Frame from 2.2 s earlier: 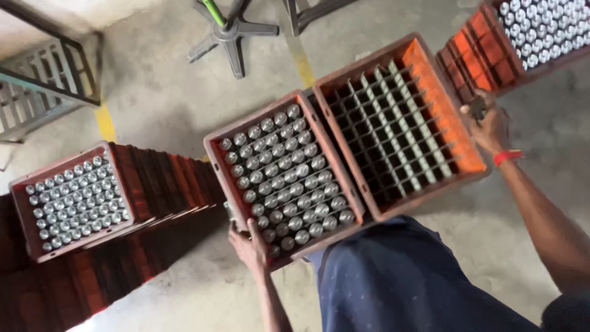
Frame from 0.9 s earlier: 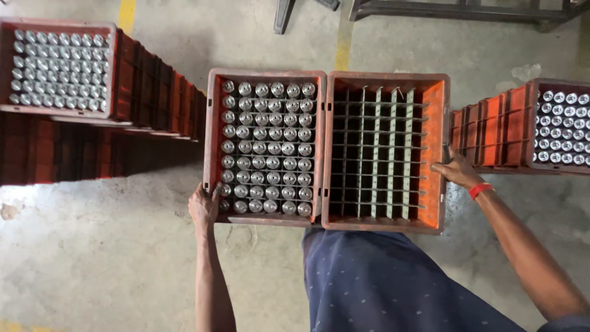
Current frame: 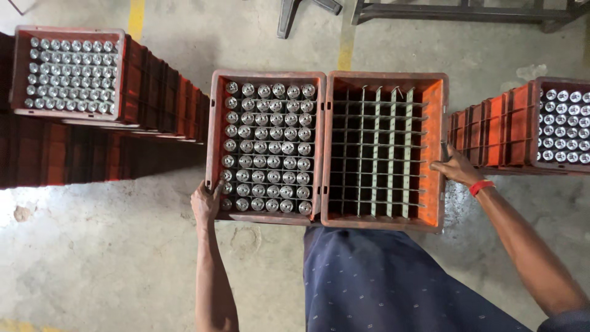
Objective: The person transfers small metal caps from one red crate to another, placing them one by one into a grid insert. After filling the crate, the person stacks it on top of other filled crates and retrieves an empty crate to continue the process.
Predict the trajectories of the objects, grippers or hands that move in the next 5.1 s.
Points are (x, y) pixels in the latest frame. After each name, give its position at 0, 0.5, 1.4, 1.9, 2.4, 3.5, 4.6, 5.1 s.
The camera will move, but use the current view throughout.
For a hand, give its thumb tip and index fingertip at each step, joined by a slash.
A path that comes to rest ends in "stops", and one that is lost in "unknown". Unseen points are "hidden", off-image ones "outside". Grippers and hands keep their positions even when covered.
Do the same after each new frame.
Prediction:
metal gauge tool with rod handle: (444, 152) (449, 150) (379, 226) (379, 219) (374, 201) (387, 206) (391, 207) (380, 205)
small metal cap: (305, 207) (305, 207) (306, 210) (297, 190) (362, 216) (333, 209) stops
small metal cap: (303, 193) (303, 193) (303, 193) (303, 193) (303, 193) (296, 194) (303, 191) (374, 220)
left hand: (224, 179)/(213, 184) (226, 178)/(215, 180) (310, 232)/(311, 213) (309, 208)/(309, 191) (359, 227)/(352, 211) (287, 208)/(282, 191) (307, 193)/(298, 191) (366, 231)/(359, 222)
right hand: (425, 163)/(443, 137) (427, 160)/(446, 133) (384, 209)/(370, 216) (373, 208)/(368, 204) (359, 192)/(356, 187) (388, 190)/(378, 198) (377, 198)/(372, 197) (362, 197)/(359, 194)

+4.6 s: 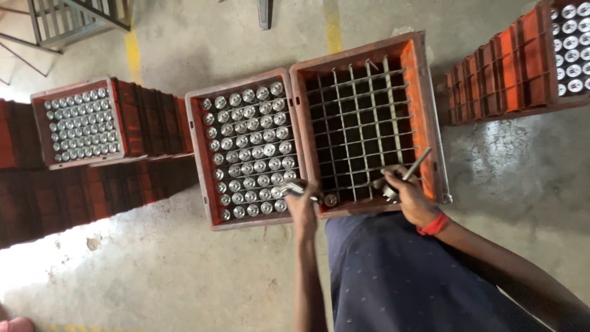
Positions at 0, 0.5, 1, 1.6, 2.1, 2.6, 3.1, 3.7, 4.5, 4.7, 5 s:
metal gauge tool with rod handle: (404, 180) (388, 182) (399, 171) (398, 184) (379, 176) (387, 176) (403, 183) (391, 189) (388, 178) (403, 175) (402, 187)
small metal cap: (295, 189) (374, 202) (325, 190) (327, 184) stops
small metal cap: (290, 175) (290, 175) (290, 175) (293, 176) (343, 193) (363, 200) (346, 196) stops
small metal cap: (288, 162) (288, 162) (288, 162) (288, 162) (288, 162) (288, 162) (288, 162) (269, 182) (364, 203) (340, 185) (345, 181)
left hand: (313, 184)/(305, 183) (381, 209)/(374, 200) (333, 204)/(333, 186) (302, 184)/(288, 172) (352, 196)/(346, 186) (372, 214)/(360, 198) (313, 197)/(315, 194) (278, 186)/(273, 172) (371, 213)/(359, 200) (336, 205)/(339, 182) (297, 183)/(300, 174)
right hand: (387, 173)/(382, 173) (367, 177)/(365, 175) (386, 162)/(385, 158) (385, 177)/(383, 173) (364, 170)/(360, 166) (372, 171)/(369, 165) (390, 175)/(389, 171) (377, 181)/(376, 177) (376, 172)/(373, 168) (390, 167)/(389, 163) (392, 178)/(391, 174)

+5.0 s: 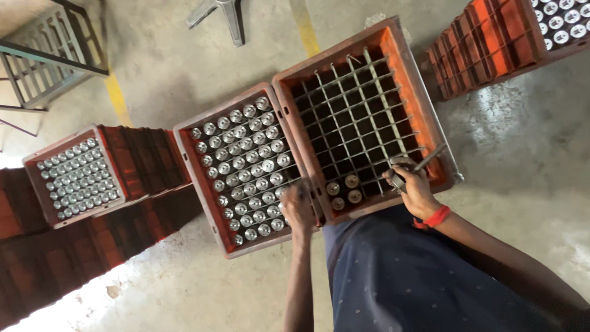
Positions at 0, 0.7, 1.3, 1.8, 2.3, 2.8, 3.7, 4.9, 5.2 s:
metal gauge tool with rod handle: (408, 172) (388, 177) (384, 169) (405, 169) (403, 170) (382, 170) (412, 156) (385, 166) (391, 167)
small metal cap: (283, 160) (306, 183) (375, 194) (373, 189) stops
small metal cap: (277, 146) (277, 146) (277, 146) (277, 146) (280, 144) (332, 186) (364, 176) stops
small metal cap: (284, 207) (284, 207) (284, 207) (284, 207) (284, 207) (284, 207) (284, 207) (363, 194) (378, 190)
left hand: (303, 190)/(304, 181) (315, 177)/(318, 171) (387, 201)/(371, 190) (350, 204)/(353, 197) (291, 143)/(278, 136) (344, 177)/(339, 180) (359, 199)/(363, 178) (371, 197)/(362, 189) (390, 198)/(377, 184)
right hand: (396, 166)/(394, 163) (375, 171)/(373, 167) (367, 172)/(363, 169) (393, 164)/(391, 160) (390, 166)/(388, 161) (365, 165)/(361, 161) (398, 151)/(396, 147) (368, 162)/(365, 158) (372, 169)/(368, 165)

